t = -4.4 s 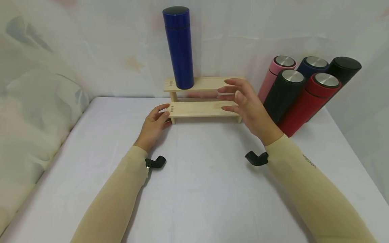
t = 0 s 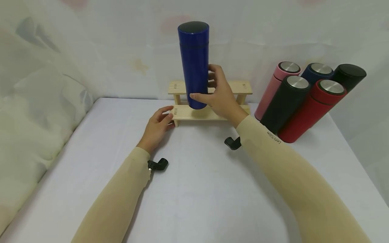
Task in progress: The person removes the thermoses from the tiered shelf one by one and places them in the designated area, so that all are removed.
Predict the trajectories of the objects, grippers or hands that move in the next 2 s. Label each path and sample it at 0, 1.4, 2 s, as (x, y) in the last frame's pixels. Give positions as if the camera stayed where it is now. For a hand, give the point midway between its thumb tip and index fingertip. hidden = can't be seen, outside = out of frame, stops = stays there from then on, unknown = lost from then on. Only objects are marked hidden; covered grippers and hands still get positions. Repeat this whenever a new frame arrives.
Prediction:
bright blue thermos with black top: hidden (238, 99) (256, 113)

